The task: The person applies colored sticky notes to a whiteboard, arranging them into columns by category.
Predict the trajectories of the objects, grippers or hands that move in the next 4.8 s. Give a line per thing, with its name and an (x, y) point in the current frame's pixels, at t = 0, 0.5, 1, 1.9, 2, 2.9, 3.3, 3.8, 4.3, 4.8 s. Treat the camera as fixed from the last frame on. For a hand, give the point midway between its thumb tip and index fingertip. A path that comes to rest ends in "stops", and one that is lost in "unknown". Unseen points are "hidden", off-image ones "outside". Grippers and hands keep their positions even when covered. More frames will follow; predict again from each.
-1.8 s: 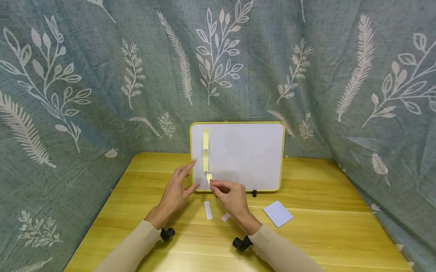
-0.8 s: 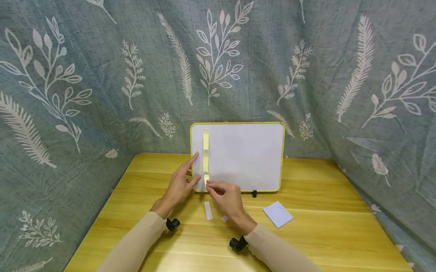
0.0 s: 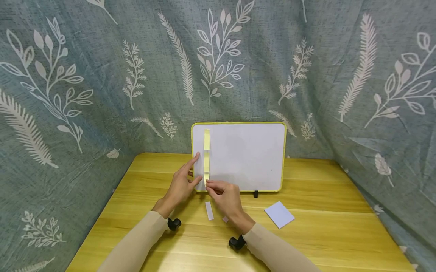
left hand: (206, 164) (207, 164) (206, 164) (211, 160) (211, 160) (210, 159) (210, 160) (210, 163) (206, 166) (207, 175)

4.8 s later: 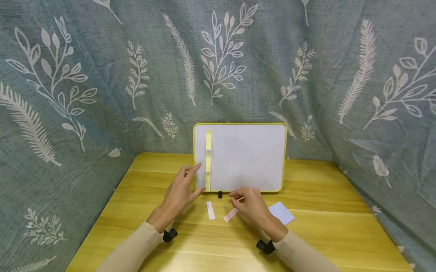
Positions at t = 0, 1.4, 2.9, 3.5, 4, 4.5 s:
left hand: (209, 174) (228, 215) (231, 218) (233, 220) (228, 213) (231, 216)
right hand: (234, 196) (236, 213) (234, 215) (236, 211) (238, 213) (235, 215)

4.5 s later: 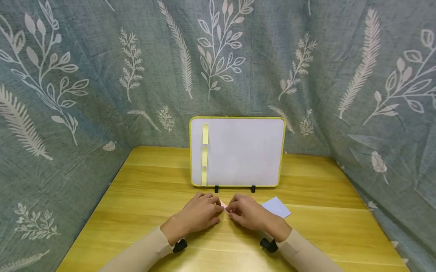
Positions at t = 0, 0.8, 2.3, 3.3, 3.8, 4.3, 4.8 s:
pink sticky note strip: hidden hidden hidden (227, 203) (228, 198) (228, 196) (228, 193)
right hand: (232, 211) (228, 213) (228, 206) (233, 197) (235, 191) (234, 188) (234, 184)

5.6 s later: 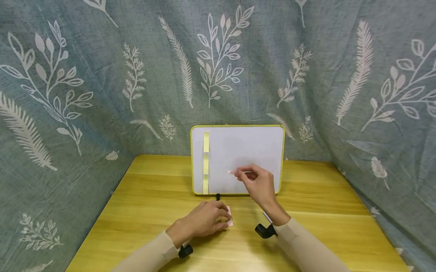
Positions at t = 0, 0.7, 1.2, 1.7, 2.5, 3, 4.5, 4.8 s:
pink sticky note strip: (232, 172) (230, 149) (227, 142) (226, 139) stops
left hand: (235, 219) (220, 164) (218, 138) (225, 130) (228, 130) stops
right hand: (241, 169) (236, 154) (233, 147) (231, 143) (229, 144) stops

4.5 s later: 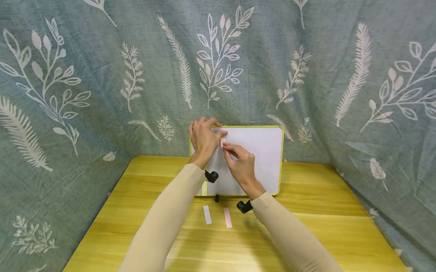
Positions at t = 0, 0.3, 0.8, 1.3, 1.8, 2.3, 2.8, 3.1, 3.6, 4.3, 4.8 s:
left hand: (229, 129) (229, 129) (228, 134) (225, 137) (227, 150) (230, 172) (230, 193) (229, 204) (227, 211) (228, 218) (229, 223)
right hand: (229, 148) (229, 148) (230, 156) (230, 167) (231, 178) (231, 197) (231, 213) (231, 220) stops

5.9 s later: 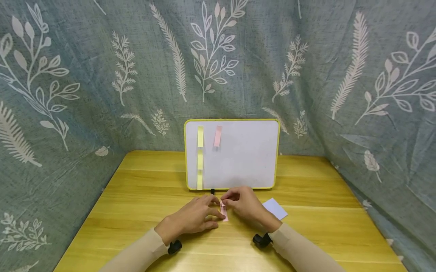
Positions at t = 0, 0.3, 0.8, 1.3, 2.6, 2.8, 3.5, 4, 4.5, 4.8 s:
pink sticky note strip: (222, 205) (224, 202) (223, 201) (224, 196) (225, 163) (224, 161) (220, 159) (218, 157) stops
left hand: (227, 218) (228, 219) (228, 218) (228, 218) (223, 174) (220, 155) (221, 131) (222, 132) (223, 136) (223, 136)
right hand: (228, 199) (227, 199) (230, 193) (230, 184) (233, 167) (231, 166) (227, 164) (225, 161) stops

